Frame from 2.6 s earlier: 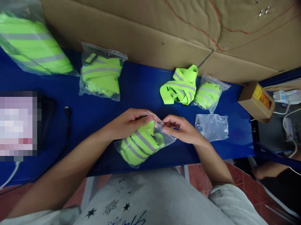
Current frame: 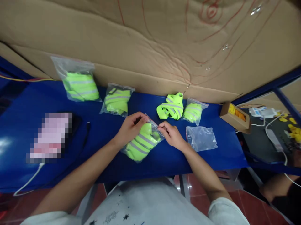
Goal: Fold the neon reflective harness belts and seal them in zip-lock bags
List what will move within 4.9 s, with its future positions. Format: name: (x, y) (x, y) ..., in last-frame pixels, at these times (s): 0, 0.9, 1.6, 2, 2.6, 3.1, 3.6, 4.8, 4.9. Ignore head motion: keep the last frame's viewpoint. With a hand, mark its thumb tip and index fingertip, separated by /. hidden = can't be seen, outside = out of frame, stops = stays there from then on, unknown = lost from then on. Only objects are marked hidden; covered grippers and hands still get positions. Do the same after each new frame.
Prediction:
zip-lock bag with a folded neon harness: (142, 140) (128, 94) (130, 95) stops
neon reflective harness belt with black buckles: (172, 108) (172, 108) (172, 108) (172, 108) (172, 108) (167, 112) (168, 117) (160, 118) (160, 120)
left hand: (150, 116)/(148, 122) (145, 108)/(144, 96) (166, 136)/(169, 135) (166, 136)/(169, 136) (165, 132)/(169, 130) (158, 114)/(158, 105) (157, 125)/(162, 117) (152, 118)/(152, 110) (152, 119)/(152, 111)
right hand: (158, 129)/(158, 130) (168, 96)/(169, 94) (170, 92)/(170, 94) (170, 92)/(171, 92) (173, 94)/(170, 97) (177, 107)/(173, 101) (174, 100)/(171, 107) (170, 99)/(168, 104) (172, 95)/(170, 100)

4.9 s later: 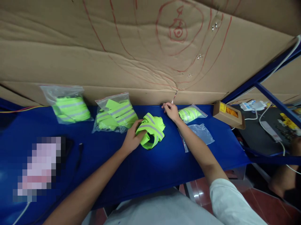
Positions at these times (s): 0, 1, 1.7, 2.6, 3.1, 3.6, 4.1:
neon reflective harness belt with black buckles: (151, 131) (151, 127) (155, 109) (146, 109) (141, 111) (150, 99) (152, 112)
left hand: (146, 130)/(145, 122) (145, 125)/(150, 125) (153, 117)/(152, 103) (140, 108)/(134, 98) (129, 100)/(119, 94) unknown
right hand: (163, 103)/(162, 108) (157, 120)/(155, 111) (160, 104)/(153, 103) (157, 116)/(158, 97) (149, 121)/(149, 116) (174, 99)/(162, 85) (163, 108)/(150, 93)

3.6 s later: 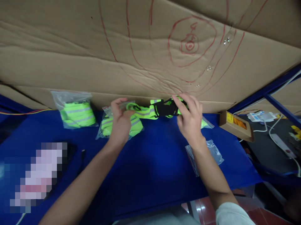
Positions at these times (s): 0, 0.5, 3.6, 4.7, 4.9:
neon reflective harness belt with black buckles: (158, 109) (158, 122) (157, 168) (157, 151) (157, 146)
right hand: (181, 111)/(171, 96) (170, 119)/(158, 104) (197, 153)/(189, 138) (169, 121)/(160, 104) (163, 116)/(162, 90)

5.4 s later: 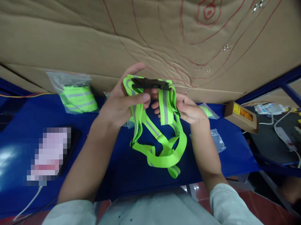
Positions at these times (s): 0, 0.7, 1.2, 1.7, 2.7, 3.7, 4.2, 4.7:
neon reflective harness belt with black buckles: (155, 119) (166, 113) (163, 119) (168, 127) (160, 117) (156, 115) (163, 116) (160, 113)
left hand: (153, 98)/(146, 68) (170, 108)/(168, 102) (171, 113)/(169, 100) (176, 124)/(175, 112) (171, 113)/(170, 102) (168, 112)/(169, 100) (171, 114)/(173, 112) (159, 105)/(162, 100)
right hand: (174, 104)/(157, 101) (172, 95)/(172, 96) (162, 115)/(170, 72) (176, 113)/(171, 104) (168, 108)/(167, 93) (161, 127)/(159, 83) (169, 116)/(165, 95) (167, 122)/(154, 99)

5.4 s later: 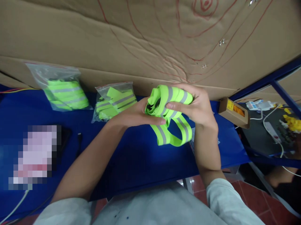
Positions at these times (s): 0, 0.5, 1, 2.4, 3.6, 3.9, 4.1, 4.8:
neon reflective harness belt with black buckles: (168, 109) (173, 106) (167, 105) (163, 102) (147, 131) (149, 138) (150, 138) (152, 135)
clear empty zip-lock bag: (193, 141) (193, 141) (193, 141) (193, 141) (193, 141) (193, 141) (193, 141) (175, 124)
left hand: (168, 123)/(169, 108) (178, 121)/(180, 110) (173, 109)/(177, 98) (172, 114)/(169, 93) (152, 136)/(158, 126) (153, 154)/(159, 135) (156, 151)/(160, 135) (157, 141)/(160, 130)
right hand: (165, 109)/(164, 91) (175, 96)/(170, 84) (172, 101)/(164, 88) (173, 112)/(173, 70) (155, 145)/(153, 142) (152, 154)/(151, 126) (153, 146)/(151, 128) (169, 139)/(166, 137)

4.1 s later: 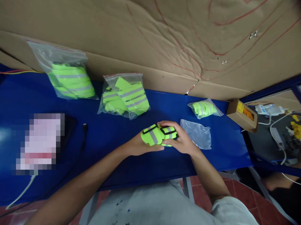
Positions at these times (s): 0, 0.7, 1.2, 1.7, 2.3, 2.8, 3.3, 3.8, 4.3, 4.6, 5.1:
neon reflective harness belt with black buckles: (159, 135) (159, 132) (158, 131) (156, 129) (155, 126) (154, 126) (155, 126) (159, 136) stops
clear empty zip-lock bag: (197, 134) (184, 123) (186, 124) (185, 121) (178, 123) (177, 121) (174, 123) (176, 125) (176, 127) (176, 126) (174, 122)
left hand: (164, 150)/(168, 133) (165, 139)/(167, 128) (165, 137)/(166, 126) (160, 135)/(163, 123) (164, 134)/(165, 123) (166, 133)/(162, 118) (164, 134)/(161, 121) (162, 143)/(167, 127) (161, 143)/(170, 131) (159, 142)/(170, 131) (161, 140)/(162, 118)
right hand: (161, 144)/(160, 126) (175, 137)/(173, 135) (182, 130)/(179, 126) (176, 134)/(172, 126) (174, 134)/(174, 128) (172, 136)/(168, 129) (168, 134)/(169, 126) (176, 131)/(176, 134) (175, 126)/(175, 131) (176, 129)/(176, 131) (172, 132)/(172, 133)

